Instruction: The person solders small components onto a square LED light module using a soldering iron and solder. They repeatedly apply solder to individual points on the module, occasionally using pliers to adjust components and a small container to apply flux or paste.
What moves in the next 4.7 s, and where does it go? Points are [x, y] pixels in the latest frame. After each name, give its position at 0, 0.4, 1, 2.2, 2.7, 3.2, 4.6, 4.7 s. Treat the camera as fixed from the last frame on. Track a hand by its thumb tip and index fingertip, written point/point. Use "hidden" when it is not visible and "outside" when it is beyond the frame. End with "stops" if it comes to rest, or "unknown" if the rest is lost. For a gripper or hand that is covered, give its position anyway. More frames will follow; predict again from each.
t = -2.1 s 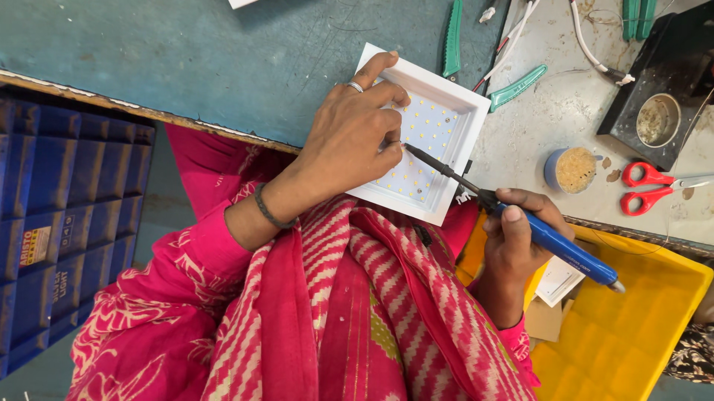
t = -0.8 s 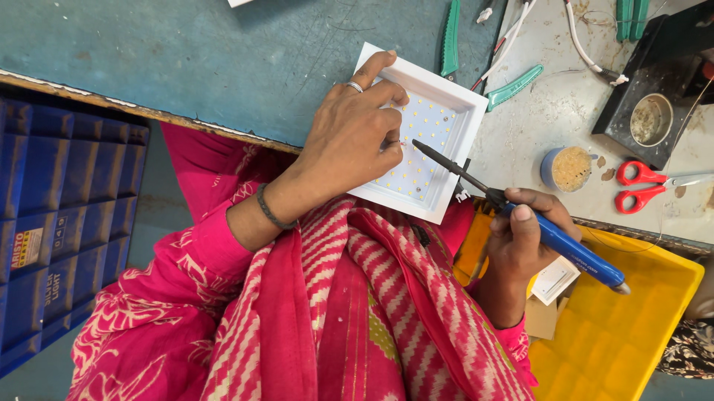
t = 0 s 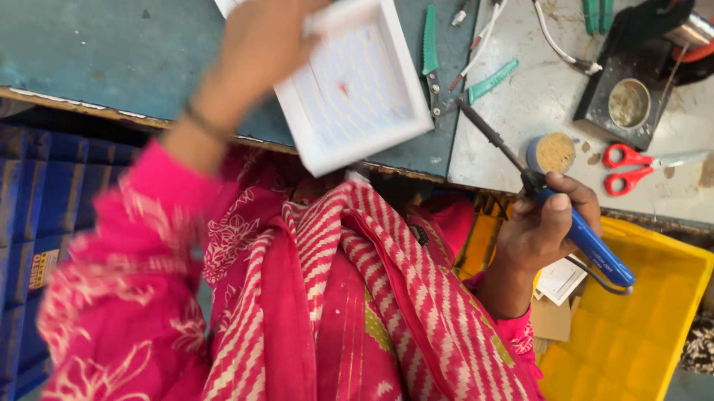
blue soldering iron: [552, 200] [578, 197] [519, 124] [464, 118] [591, 165] [581, 154] [489, 129] [488, 129]
white square LED module: [351, 84] hidden hidden [402, 106] [395, 106] [393, 115] stops
small round flux container: [552, 154] [552, 154] [552, 154] [552, 154] [552, 154] [509, 144] [426, 130] [425, 130]
right hand: [563, 199]/[555, 183] [597, 204]/[590, 181] [509, 132]/[530, 95] [446, 162]/[454, 110] [521, 163]/[585, 149] [487, 165]/[570, 148] [414, 157]/[470, 128] [413, 157]/[470, 129]

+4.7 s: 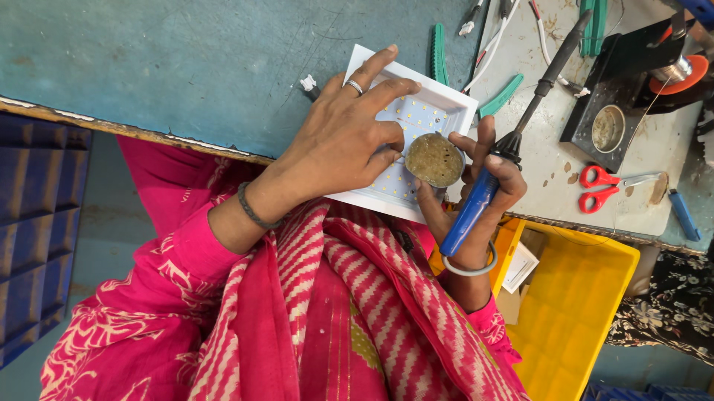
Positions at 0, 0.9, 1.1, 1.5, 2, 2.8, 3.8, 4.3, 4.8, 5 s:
blue soldering iron: [499, 164] [578, 210] [598, 211] [595, 214] [472, 194] [476, 201] [489, 247] [490, 247] [505, 247] [499, 244]
white square LED module: [399, 136] [399, 137] [402, 137] [414, 142] [430, 161] [445, 162] [418, 165] stops
small round flux container: [435, 160] [507, 182] [531, 183] [537, 173] stops
left hand: [394, 158]/[390, 151] [387, 150]/[382, 145] [387, 148]/[380, 145] [391, 147]/[381, 144] [392, 170]/[383, 166] [387, 169]/[382, 164] [382, 167]/[376, 168] stops
right hand: [415, 181]/[484, 165] [484, 197]/[575, 203] [513, 195]/[598, 205] [498, 198]/[585, 202] [413, 209]/[460, 198] [415, 216]/[461, 207] [495, 249]/[494, 235] [489, 242]/[486, 230] [511, 241]/[503, 233] [501, 237]/[499, 229]

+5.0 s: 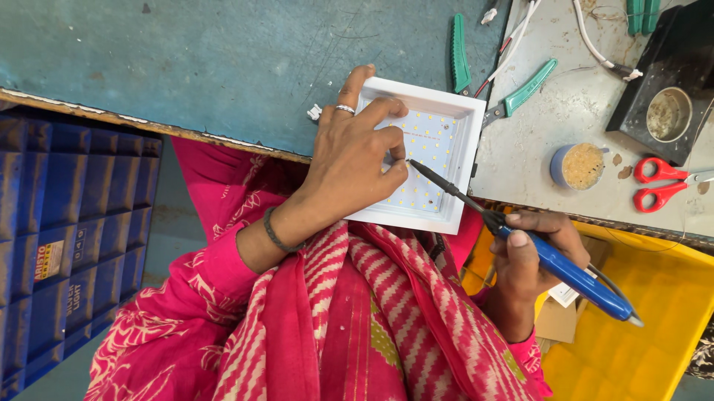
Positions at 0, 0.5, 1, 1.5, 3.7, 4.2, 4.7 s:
blue soldering iron: [521, 239] [527, 236] [524, 232] [557, 239] [644, 199] [648, 194] [651, 211]
white square LED module: [409, 155] [405, 155] [402, 156] [405, 156] outside hidden hidden
right hand: [522, 232]/[522, 224] [530, 228]/[525, 222] [522, 224]/[518, 220] [572, 234]/[563, 227] [652, 185]/[644, 177] [664, 188]/[658, 178] [675, 220]/[667, 199]

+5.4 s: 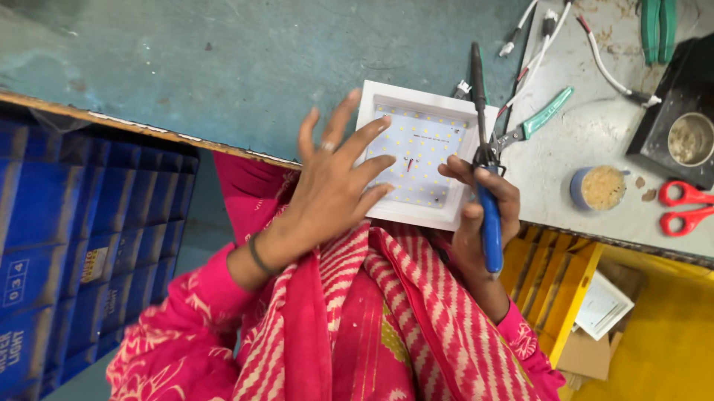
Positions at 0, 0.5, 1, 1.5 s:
left hand: [392, 193]/[389, 169] [415, 159]/[408, 156] [412, 162]/[406, 160] [408, 159]/[401, 156]
right hand: [471, 210]/[482, 172] [457, 201]/[468, 167] [459, 200]/[471, 168] [466, 198]/[478, 164]

